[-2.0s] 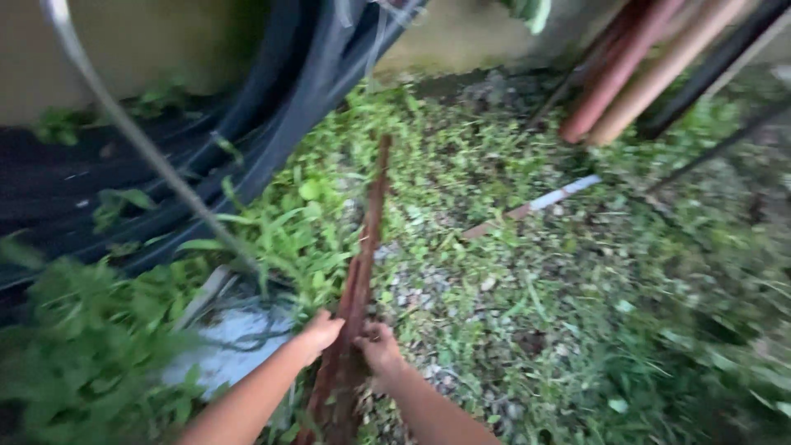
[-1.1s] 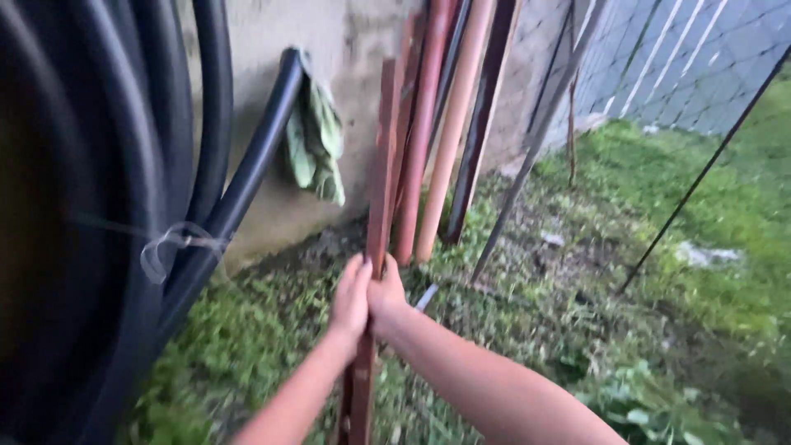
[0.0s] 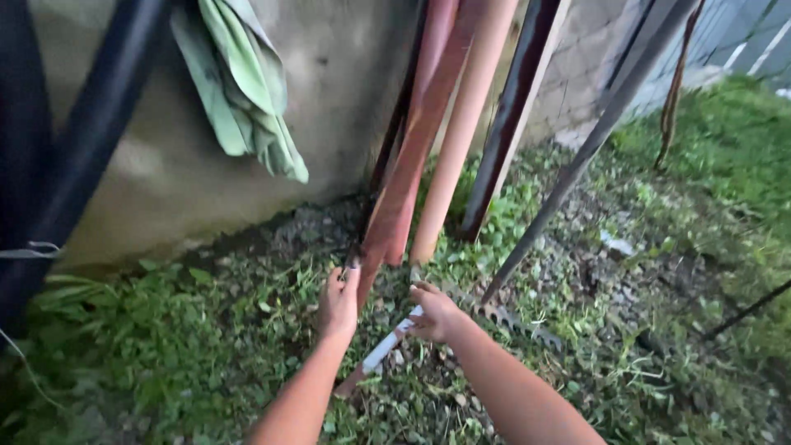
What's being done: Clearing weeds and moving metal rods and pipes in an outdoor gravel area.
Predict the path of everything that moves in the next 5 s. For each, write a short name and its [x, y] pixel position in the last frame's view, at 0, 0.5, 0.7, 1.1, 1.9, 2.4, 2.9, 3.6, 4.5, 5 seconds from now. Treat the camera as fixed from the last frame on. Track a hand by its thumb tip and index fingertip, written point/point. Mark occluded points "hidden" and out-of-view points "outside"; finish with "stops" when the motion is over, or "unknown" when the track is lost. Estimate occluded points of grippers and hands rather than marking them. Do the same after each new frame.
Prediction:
bundle of long rusty red metal bars: [414, 155] [489, 191] [478, 176] [422, 109] [336, 306] stops
short gray and rusty flat metal bar: [377, 355] [377, 355] [377, 355] [377, 355] [377, 355] [365, 362] [318, 368] [334, 182] [362, 253] [362, 253]
left hand: [358, 269]/[345, 271] [378, 317]/[375, 299] [368, 316]/[368, 298] [362, 283]/[358, 268] [372, 380]/[365, 354] [357, 376]/[359, 358] [282, 396]/[296, 371] [318, 239]/[317, 203] outside outside
right hand: [413, 291]/[415, 283] [389, 291]/[405, 273] [381, 289]/[403, 270] [378, 232]/[392, 221] [417, 298]/[412, 281] [417, 339]/[424, 335] [445, 312]/[444, 311] [327, 225]/[347, 199] [363, 405]/[357, 411] [323, 430]/[319, 434]

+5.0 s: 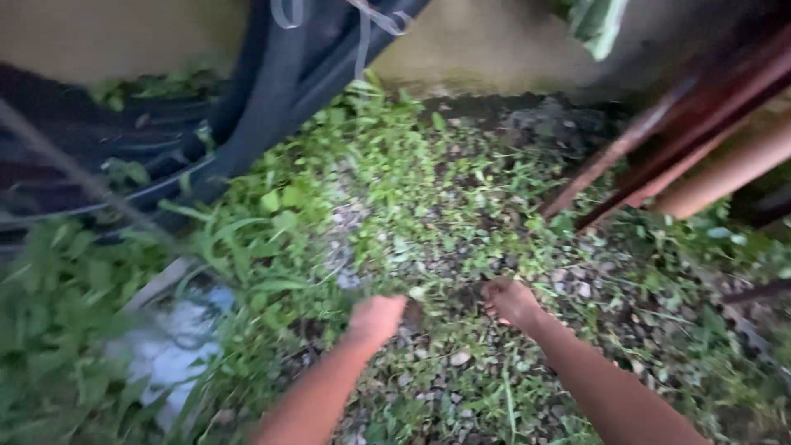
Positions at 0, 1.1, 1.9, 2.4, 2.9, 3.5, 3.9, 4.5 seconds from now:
clump of green weeds: hidden [308, 201] [300, 211] [306, 169] [277, 190] [269, 223] [257, 233] [259, 264]
left hand: [393, 310]/[392, 312] [344, 233]/[347, 226] [309, 242]/[313, 236] [301, 201]/[303, 196] [278, 206]/[275, 213] [285, 254]/[282, 250] [273, 261]/[267, 257] [298, 278]/[299, 281]
right hand: [489, 293]/[482, 294] [454, 272]/[453, 270] [332, 261]/[343, 227] [328, 278]/[343, 244] [326, 276]/[342, 244] [332, 284]/[344, 254] [334, 282]/[346, 256] [322, 316]/[331, 267]

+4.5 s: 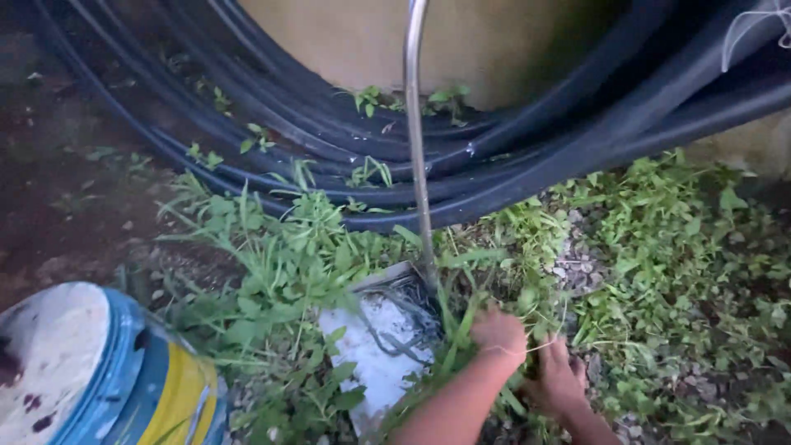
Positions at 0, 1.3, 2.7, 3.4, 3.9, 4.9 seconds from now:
metal dustpan with long handle: [383, 340] [383, 340] [383, 340] [355, 341] [374, 334] outside
left hand: [517, 331]/[513, 333] [743, 430]/outside outside [460, 285]/[457, 268] [417, 202]/[408, 182] outside
right hand: [520, 379]/[543, 329] [788, 435]/[757, 421] outside outside outside/[599, 421] outside

